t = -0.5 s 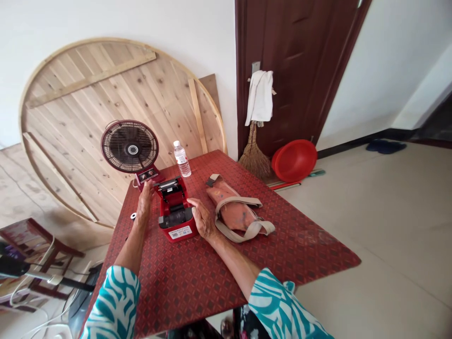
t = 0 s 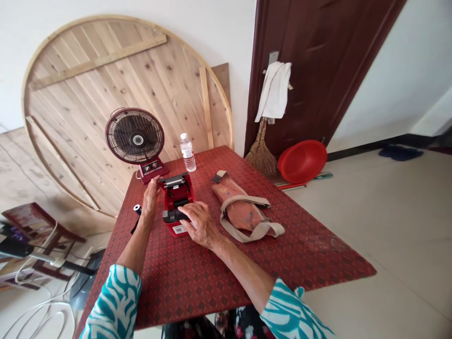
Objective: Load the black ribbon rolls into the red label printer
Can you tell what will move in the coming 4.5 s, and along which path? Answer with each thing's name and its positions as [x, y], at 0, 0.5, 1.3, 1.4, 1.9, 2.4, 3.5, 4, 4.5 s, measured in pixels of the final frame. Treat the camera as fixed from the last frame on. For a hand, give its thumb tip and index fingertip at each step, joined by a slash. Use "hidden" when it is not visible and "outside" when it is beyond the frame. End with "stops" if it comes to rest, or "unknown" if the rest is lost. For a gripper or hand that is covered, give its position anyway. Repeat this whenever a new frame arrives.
left hand: [152, 180]/[161, 176] [165, 193]/[163, 186] [169, 216]/[171, 209] [168, 216]/[171, 208] [159, 212]/[158, 201] [164, 214]/[162, 204] unknown
right hand: [181, 221]/[175, 212] [185, 225]/[178, 221] [191, 209]/[183, 199] [191, 209]/[183, 200] [196, 213]/[187, 203] [197, 212]/[187, 203] [207, 202]/[200, 198] stops

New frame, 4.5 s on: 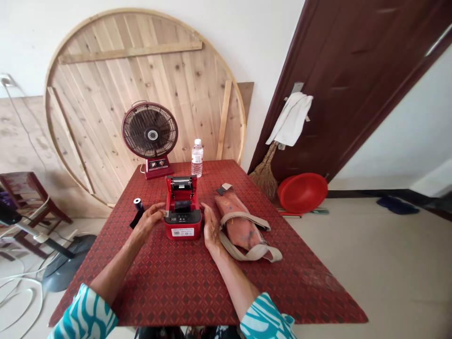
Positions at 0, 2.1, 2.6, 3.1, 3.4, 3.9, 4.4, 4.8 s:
black ribbon roll: [139, 206] [139, 206] [139, 206] [139, 207] [169, 200] [180, 204] [183, 207] [183, 207]
black ribbon roll: [182, 205] [156, 195] stops

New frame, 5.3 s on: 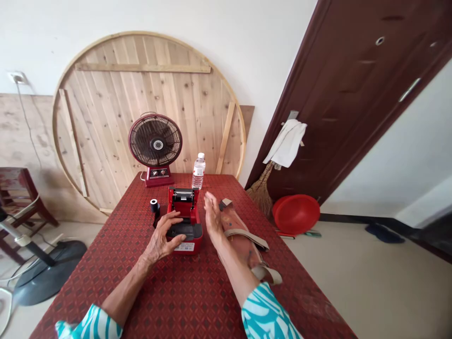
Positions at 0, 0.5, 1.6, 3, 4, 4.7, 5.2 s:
black ribbon roll: [183, 221] hidden hidden [182, 222] [183, 218] [130, 215] [145, 215]
left hand: [183, 235]/[183, 221] [184, 235]/[171, 208] [162, 219]/[163, 213] [168, 222]/[167, 213] [185, 220]/[190, 214] [133, 216]/[130, 207] [147, 214]/[147, 207]
right hand: [207, 198]/[205, 192] [205, 208]/[195, 206] [213, 222]/[205, 212] [209, 221]/[201, 215] [207, 220]/[200, 216] stops

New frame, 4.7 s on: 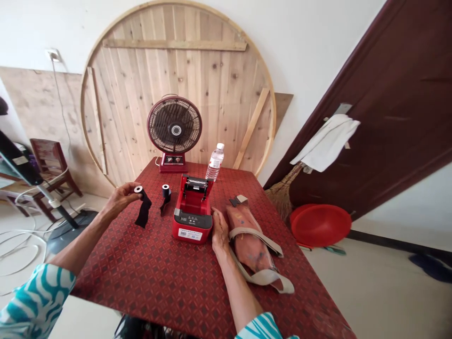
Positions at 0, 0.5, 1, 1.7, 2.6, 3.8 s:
black ribbon roll: [141, 195] [155, 197] stops
black ribbon roll: [166, 192] [166, 192] [166, 192] [194, 202] [194, 210] hidden
left hand: [144, 196]/[142, 188] [158, 197]/[158, 191] [164, 192]/[167, 188] [195, 205]/[201, 198] [192, 218]/[195, 215] [193, 226]/[183, 199]

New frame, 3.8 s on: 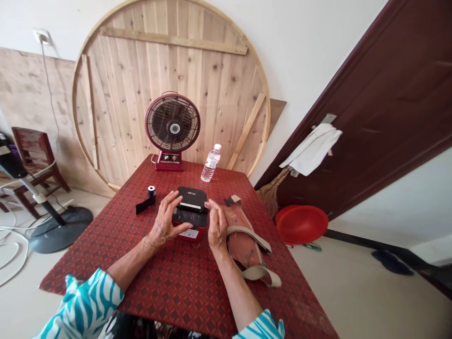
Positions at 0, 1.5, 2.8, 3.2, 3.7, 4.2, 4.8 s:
black ribbon roll: hidden hidden [191, 208] [189, 202] [194, 202] [166, 177] [162, 189]
left hand: [191, 224]/[183, 198] [174, 208]/[173, 197] [183, 197]/[183, 194] [191, 210]/[194, 211] [192, 207]/[197, 202] [164, 176]/[165, 171] [158, 180]/[156, 174]
right hand: [215, 209]/[209, 201] [214, 214]/[208, 208] [212, 213]/[205, 209] stops

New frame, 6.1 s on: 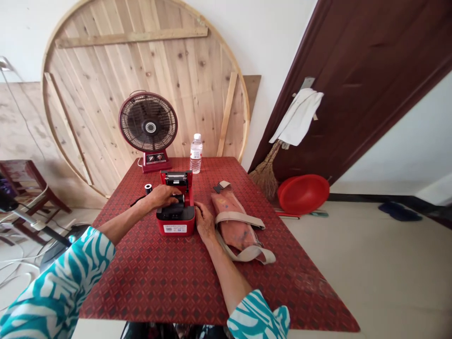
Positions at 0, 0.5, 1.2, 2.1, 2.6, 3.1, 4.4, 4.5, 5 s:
left hand: [176, 202]/[182, 200] [178, 202]/[181, 198] [171, 215]/[174, 202] [171, 221]/[173, 217] [169, 221]/[170, 220] [168, 219]/[166, 205] [159, 209]/[160, 202] stops
right hand: [197, 207]/[191, 204] [196, 207]/[191, 203] [196, 208]/[191, 205] [191, 172]/[188, 169] [197, 197]/[185, 197] [198, 203]/[186, 198] [200, 202]/[194, 199] stops

